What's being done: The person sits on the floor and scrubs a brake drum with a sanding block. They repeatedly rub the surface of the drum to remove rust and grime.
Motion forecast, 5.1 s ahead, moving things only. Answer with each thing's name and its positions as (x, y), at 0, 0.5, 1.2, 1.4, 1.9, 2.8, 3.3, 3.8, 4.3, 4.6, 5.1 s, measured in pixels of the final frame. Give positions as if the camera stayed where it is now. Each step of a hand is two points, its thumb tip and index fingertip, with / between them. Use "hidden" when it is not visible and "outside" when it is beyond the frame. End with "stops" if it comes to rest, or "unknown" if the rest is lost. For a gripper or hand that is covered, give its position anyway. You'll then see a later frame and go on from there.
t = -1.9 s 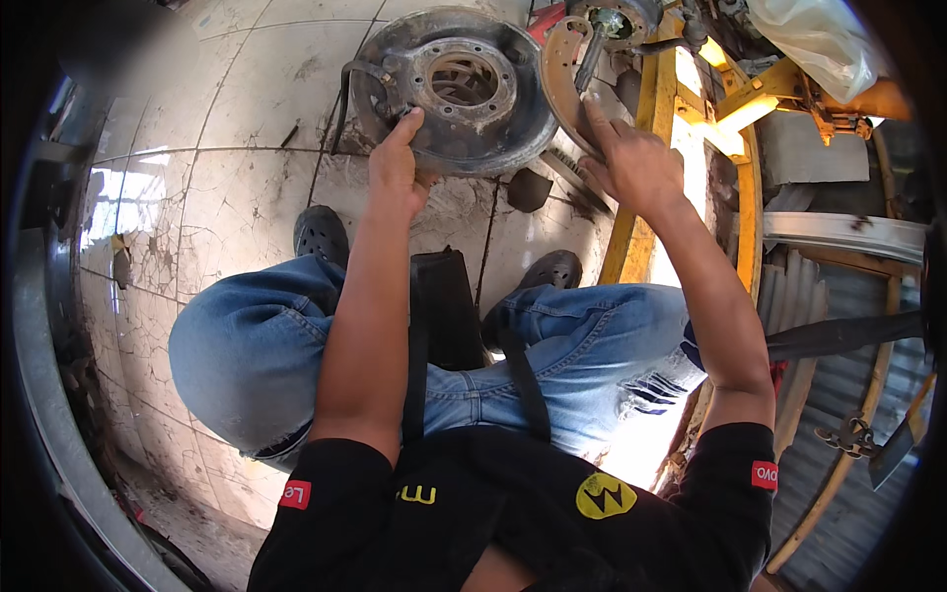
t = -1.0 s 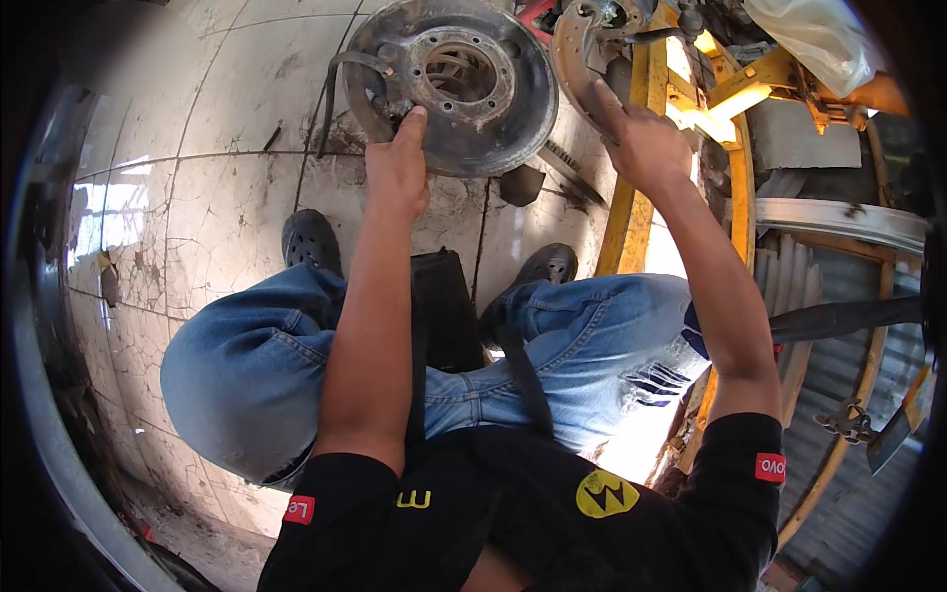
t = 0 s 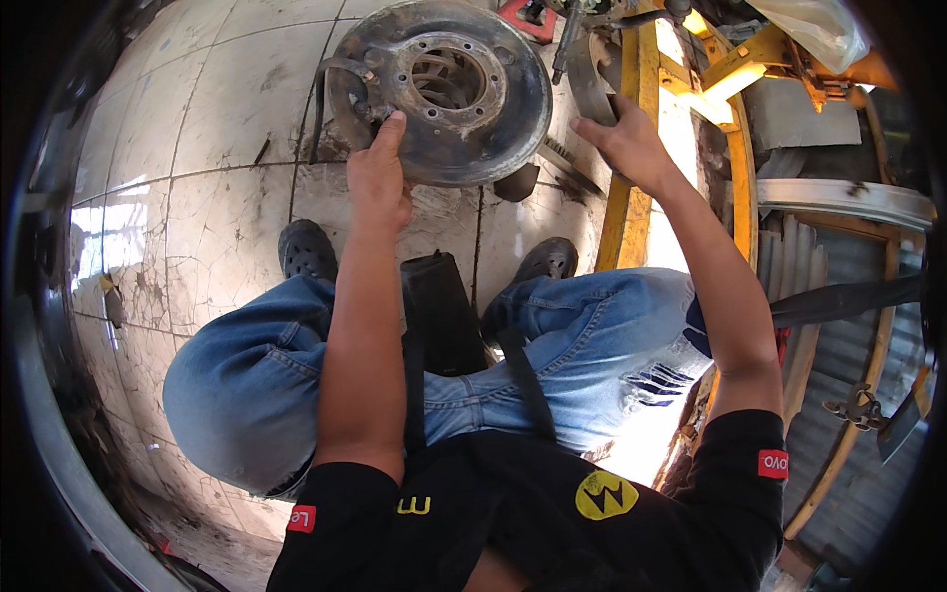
round metal brake backing plate with hose: (441, 90) (444, 92) (363, 66) (371, 64) (372, 69) (369, 68) (368, 63) (368, 65) (370, 65) (369, 68) (364, 72)
curved rusty brake shoe: (586, 77) (571, 84) (537, 68) (538, 83) (486, 69) (460, 66) (504, 59) (520, 50) (532, 88) (508, 86) (503, 86)
left hand: (397, 114)/(401, 114) (393, 115)/(380, 103) (323, 102)/(288, 67) (347, 85)/(315, 54) (354, 79)/(322, 57) (347, 82)/(322, 64) (344, 82)/(318, 63) (344, 84)/(317, 62) (337, 96)/(310, 75) stops
right hand: (577, 123)/(596, 97) (547, 101)/(554, 102) (523, 83)/(537, 86) (543, 107)/(554, 97) (530, 146)/(497, 88) (522, 134)/(483, 87) (533, 134)/(503, 85) (544, 123)/(520, 65) (541, 134)/(532, 90) (527, 144)/(513, 98) (528, 146)/(509, 95)

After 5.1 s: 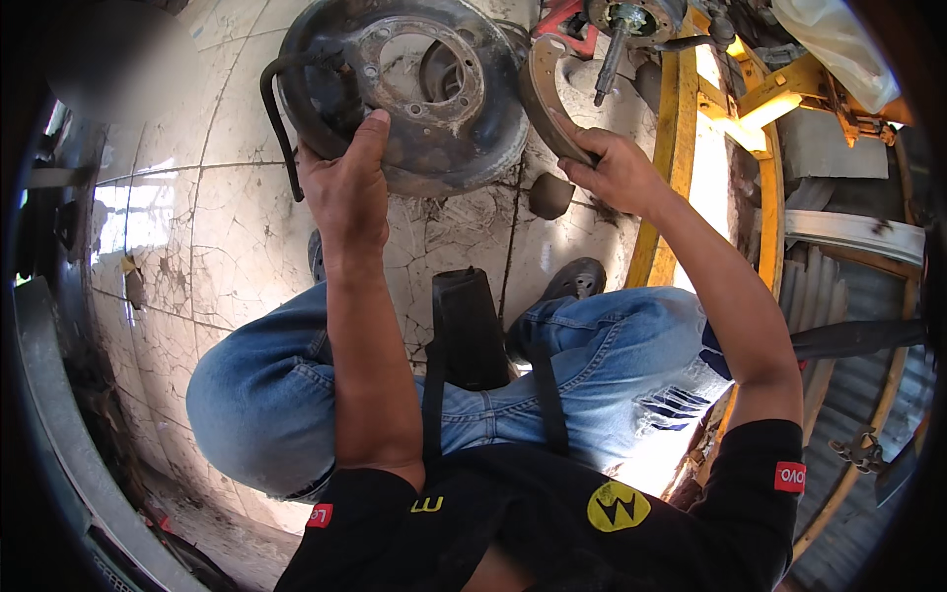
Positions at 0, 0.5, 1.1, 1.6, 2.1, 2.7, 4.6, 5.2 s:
curved rusty brake shoe: (545, 107) (543, 74) (565, 58) (648, 97) (664, 123) (661, 121) (598, 94) (589, 107)
left hand: (379, 111)/(353, 89) (381, 111)/(359, 93) (373, 109)/(349, 90) (385, 112)/(353, 89) (387, 101)/(355, 81) (393, 100)/(363, 80) (400, 107)/(372, 92) (406, 108)/(376, 91)
right hand: (566, 169)/(550, 116) (559, 138)/(543, 80) (586, 133)/(556, 81) (625, 120)/(633, 93) (684, 135)/(668, 121) (656, 161)/(673, 93) (612, 155)/(602, 70) (623, 152)/(606, 73)

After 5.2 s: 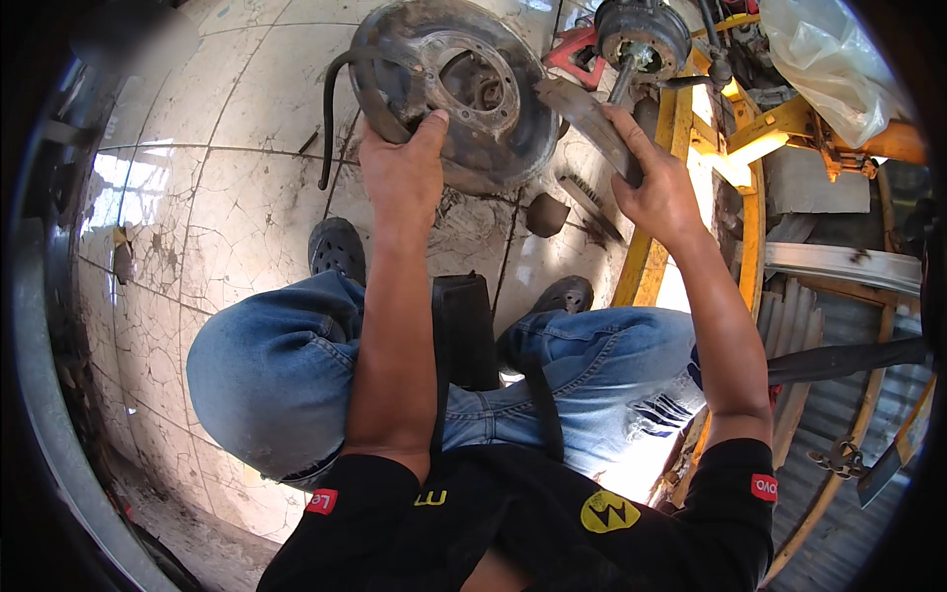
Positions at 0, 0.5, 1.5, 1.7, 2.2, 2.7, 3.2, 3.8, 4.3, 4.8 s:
round metal brake backing plate with hose: (456, 92) (457, 90) (453, 88) (454, 87) (451, 93) (452, 91) (455, 95) (448, 98) (498, 106) (499, 135)
curved rusty brake shoe: (601, 130) (620, 119) (605, 130) (645, 123) (633, 139) (632, 142) (601, 192) (582, 205) (574, 235) (574, 235)
left hand: (440, 111)/(411, 92) (440, 111)/(410, 93) (437, 110)/(408, 94) (431, 112)/(403, 94) (415, 121)/(392, 102) (418, 121)/(393, 101) (392, 107)/(383, 99) (371, 115)/(374, 108) (416, 111)/(425, 104) (425, 131)/(430, 125)
right hand: (626, 173)/(620, 102) (634, 170)/(635, 98) (630, 174)/(625, 104) (651, 169)/(656, 108) (647, 179)/(647, 125) (645, 179)/(645, 126) (612, 212)/(609, 167) (570, 218)/(581, 189) (607, 103)/(574, 103) (587, 132)/(563, 135)

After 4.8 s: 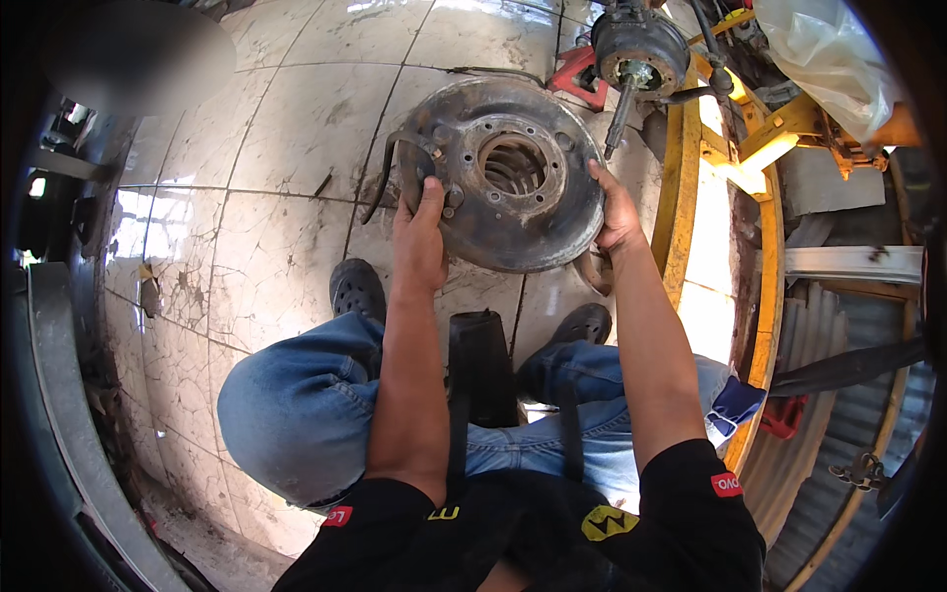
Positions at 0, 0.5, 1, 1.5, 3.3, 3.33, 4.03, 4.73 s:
round metal brake backing plate with hose: (505, 172) (504, 171) (500, 170) (465, 175) (465, 179) (464, 179) (459, 180) (467, 172)
dark brown piece of sandpaper: (557, 249) (557, 249) (557, 249) (557, 249) (844, 112) (863, 107) (646, 63) (618, 186)
left hand: (429, 177)/(435, 168) (429, 179)/(450, 170) (411, 176)/(445, 162) (379, 191)/(400, 177) (351, 175)/(365, 167) (351, 177)/(366, 168) (356, 177)/(370, 171) (365, 170)/(376, 166)
right hand: (593, 160)/(571, 164) (593, 164)/(573, 167) (587, 166)/(559, 167) (551, 171)/(535, 176) (815, 116)/(819, 118) (836, 125)/(837, 123) (692, 84)/(694, 78) (661, 191)/(655, 184)

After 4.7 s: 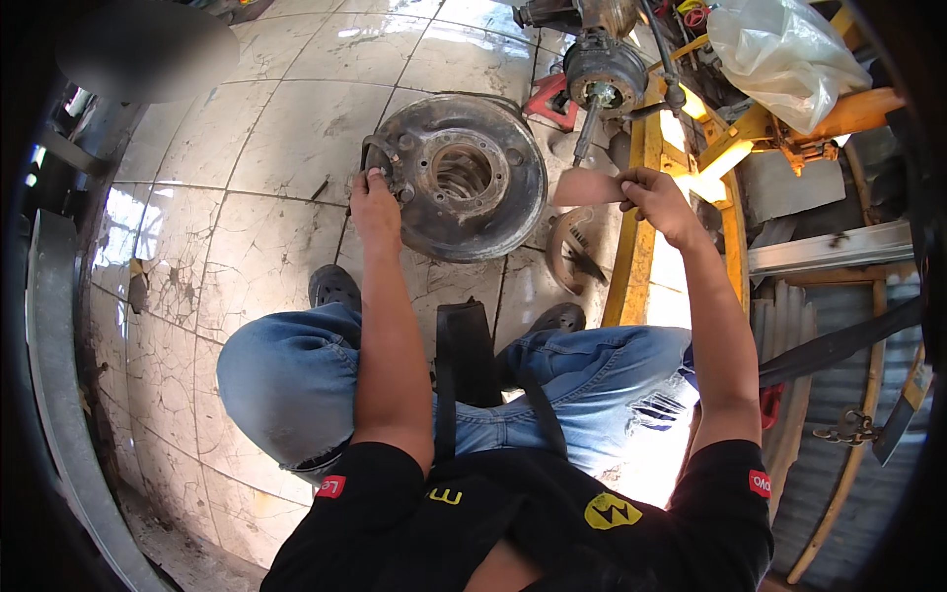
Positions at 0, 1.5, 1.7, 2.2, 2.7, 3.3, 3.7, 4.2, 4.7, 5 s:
dark brown piece of sandpaper: (587, 186) (517, 217) (511, 229) (511, 224) (513, 223) (500, 235) (477, 239) (463, 240) (464, 221) (465, 214)
left hand: (372, 168)/(379, 168) (370, 166)/(376, 167) (370, 166)/(375, 166) (369, 168)/(378, 168) (373, 164)/(384, 165) (376, 163)/(389, 164) (387, 157)/(394, 164) stops
right hand: (625, 189)/(619, 185) (522, 267)/(508, 223) (524, 264)/(508, 224) (521, 263)/(504, 221) (522, 262)/(499, 226) (512, 270)/(490, 238) (474, 277)/(472, 237) (451, 277)/(463, 227) (453, 259)/(465, 211) (449, 255)/(464, 206)

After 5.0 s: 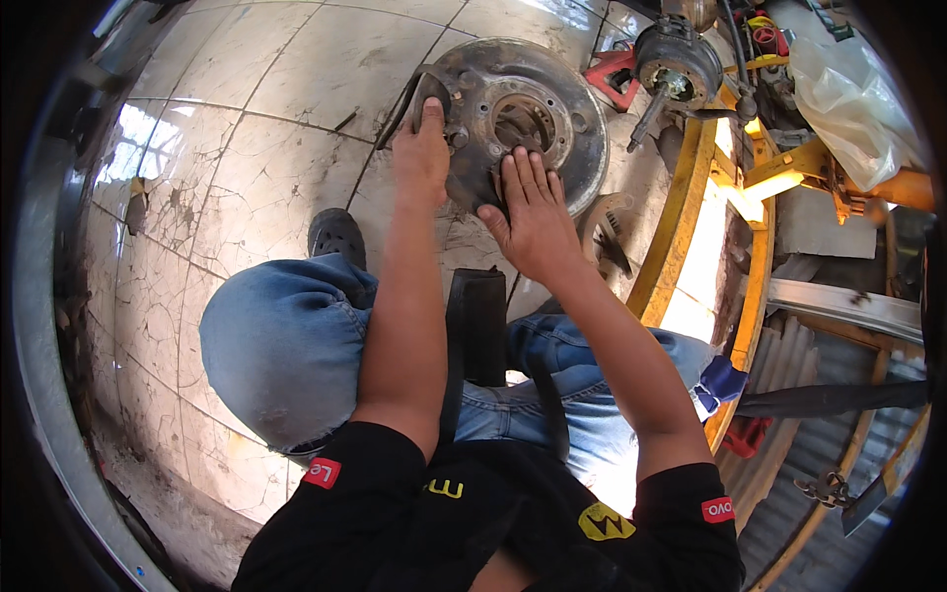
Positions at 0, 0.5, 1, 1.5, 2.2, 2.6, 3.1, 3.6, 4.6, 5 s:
dark brown piece of sandpaper: (513, 178) (505, 201) (503, 178) (510, 173) (517, 167) (524, 166) (524, 179) (531, 163) (517, 187) (519, 200)
right hand: (480, 219)/(504, 166) (472, 247)/(501, 187) (471, 216)/(507, 159) (471, 213)/(508, 158) (470, 209)/(507, 156) (473, 211)/(511, 161) (474, 234)/(511, 176) (492, 217)/(522, 168) (498, 228)/(515, 185) (495, 222)/(505, 182)

